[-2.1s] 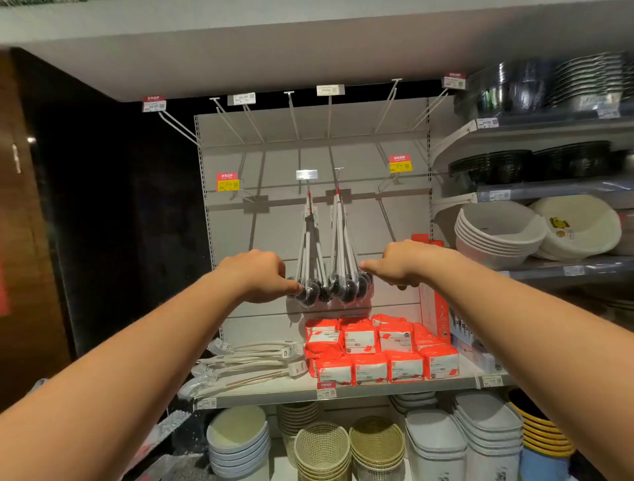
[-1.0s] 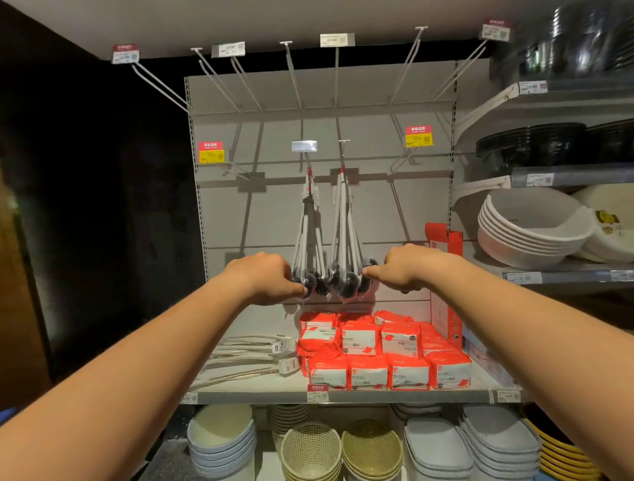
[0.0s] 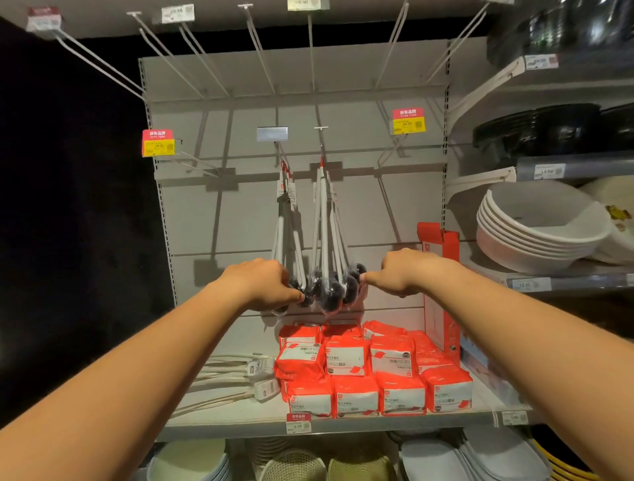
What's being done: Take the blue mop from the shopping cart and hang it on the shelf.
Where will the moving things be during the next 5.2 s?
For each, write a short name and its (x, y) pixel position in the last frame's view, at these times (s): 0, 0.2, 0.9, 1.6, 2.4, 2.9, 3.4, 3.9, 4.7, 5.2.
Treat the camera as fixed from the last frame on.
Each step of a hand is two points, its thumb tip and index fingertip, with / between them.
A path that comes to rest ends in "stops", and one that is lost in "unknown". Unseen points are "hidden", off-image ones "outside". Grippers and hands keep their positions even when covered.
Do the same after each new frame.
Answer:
left hand: (303, 294)/(281, 298) (290, 277)/(272, 282) (257, 273)/(244, 275) (287, 260)/(274, 263) (289, 270)/(277, 271) (200, 329)/(185, 336) outside unknown
right hand: (358, 272)/(396, 292) (341, 263)/(373, 282) (294, 262)/(320, 265) (320, 253)/(338, 260) (315, 266)/(327, 269) (231, 310)/(242, 308) outside/(25, 418) outside unknown

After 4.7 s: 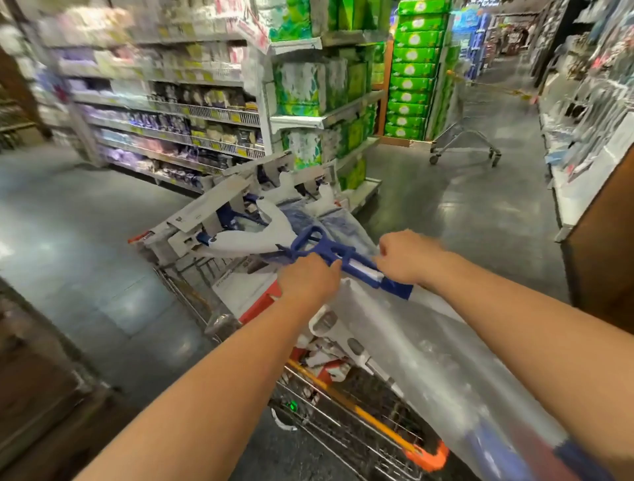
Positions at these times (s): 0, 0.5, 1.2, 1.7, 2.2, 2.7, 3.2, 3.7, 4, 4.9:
blue and white sponge mop: (349, 260) (337, 255) (335, 180) (421, 162) hidden hidden hidden hidden hidden hidden
left hand: (338, 258)/(321, 268) (339, 253)/(334, 269) (332, 180)/(337, 182) (413, 154)/(427, 154) unknown
right hand: (376, 253)/(387, 256) (352, 251)/(361, 270) (358, 177)/(372, 207) (455, 177)/(447, 236) unknown

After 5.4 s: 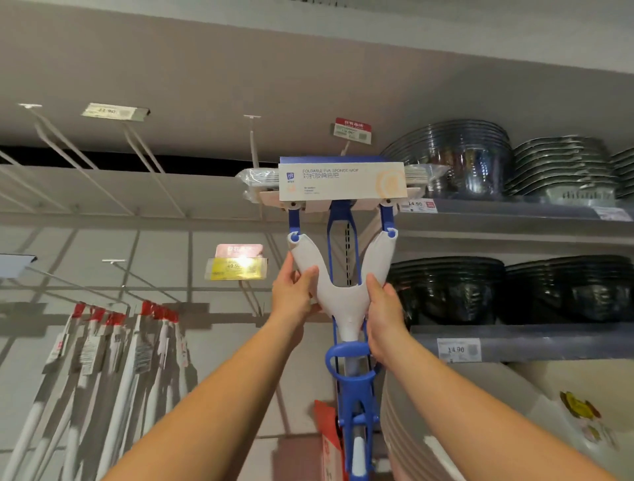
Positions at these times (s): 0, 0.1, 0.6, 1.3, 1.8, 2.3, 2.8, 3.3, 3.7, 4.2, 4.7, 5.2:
blue and white sponge mop: (355, 395) (353, 375) (342, 337) (346, 329) (347, 338) (324, 338) (329, 340) (321, 339) (323, 339) (321, 338) (323, 343) (323, 343)
left hand: (315, 266)/(303, 241) (317, 255)/(306, 231) (315, 234)/(302, 213) (317, 228)/(311, 209) (311, 244)/(301, 229) (304, 248)/(297, 234) (305, 262)/(296, 249) (301, 269)/(293, 258) (303, 276)/(295, 267) (304, 292)/(298, 282) (295, 327)/(287, 323) (243, 359)/(233, 354)
right hand: (368, 276)/(364, 277) (368, 266)/(363, 269) (358, 246)/(355, 249) (363, 239)/(360, 245) (354, 249)/(352, 256) (340, 257)/(337, 265) (339, 267)/(337, 273) (331, 275)/(330, 279) (331, 281)/(330, 284) (326, 296)/(324, 297) (320, 331)/(320, 329) (279, 352)/(284, 348)

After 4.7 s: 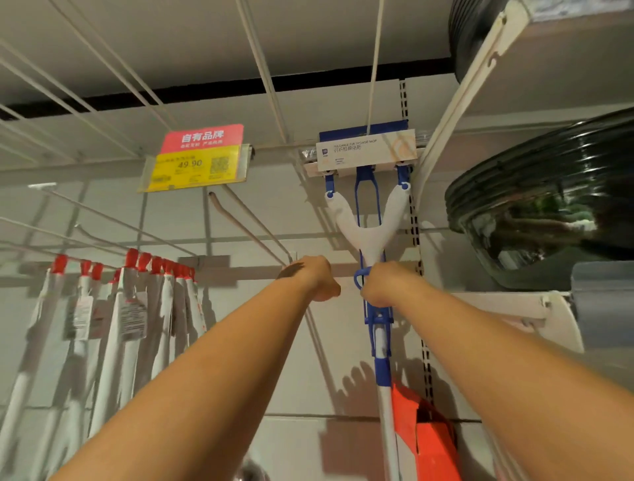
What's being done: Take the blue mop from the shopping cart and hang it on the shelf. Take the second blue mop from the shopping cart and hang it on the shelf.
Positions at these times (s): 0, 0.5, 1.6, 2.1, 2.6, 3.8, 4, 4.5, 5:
left hand: (334, 286)/(322, 280) (248, 334)/(238, 326) outside unknown
right hand: (373, 292)/(373, 288) (305, 324)/(316, 317) outside unknown

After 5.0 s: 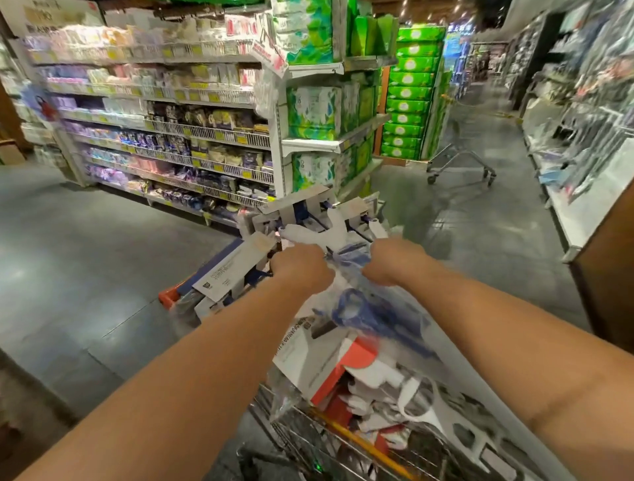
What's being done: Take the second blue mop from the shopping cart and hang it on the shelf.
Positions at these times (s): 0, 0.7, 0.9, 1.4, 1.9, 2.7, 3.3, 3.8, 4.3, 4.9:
blue and white sponge mop in plastic sleeve: (386, 293) (373, 288) (367, 286) (372, 290) (386, 268) (589, 392) hidden hidden hidden hidden
left hand: (326, 266)/(313, 262) (324, 234)/(309, 249) (322, 236)/(308, 247) (316, 240)/(316, 251) (339, 196)/(339, 200) (554, 211)/(567, 214) unknown
right hand: (369, 264)/(375, 259) (336, 230)/(347, 235) (332, 230)/(342, 237) (337, 232)/(343, 239) (362, 197)/(364, 204) outside/(611, 243) unknown

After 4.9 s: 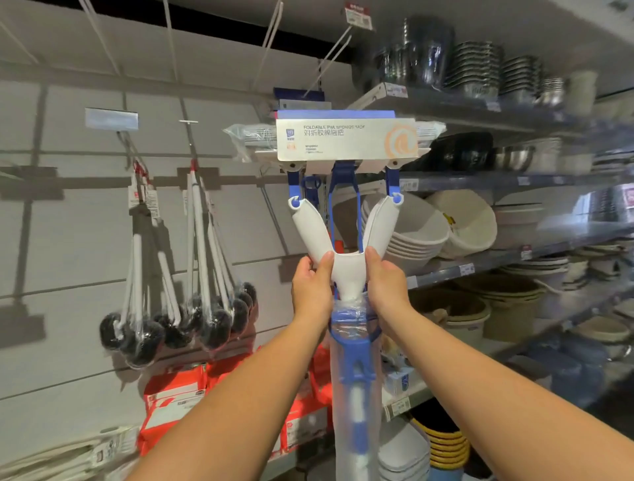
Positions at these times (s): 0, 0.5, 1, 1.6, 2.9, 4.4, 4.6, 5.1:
blue and white sponge mop in plastic sleeve: (355, 357) (370, 282) (368, 253) (354, 216) (347, 180) (352, 177) (350, 172) (356, 178)
left hand: (327, 252)/(329, 265) (347, 206)/(349, 214) (345, 181)/(346, 190) (343, 148)/(344, 154) (339, 118)/(340, 123) (341, 115)/(341, 121) (342, 107)/(341, 114) (347, 114)/(346, 120)
right hand: (370, 247)/(359, 263) (376, 201)/(366, 215) (371, 177)/(361, 190) (368, 148)/(359, 161) (360, 117)/(353, 131) (363, 113)/(357, 127) (362, 108)/(356, 123) (368, 113)/(361, 129)

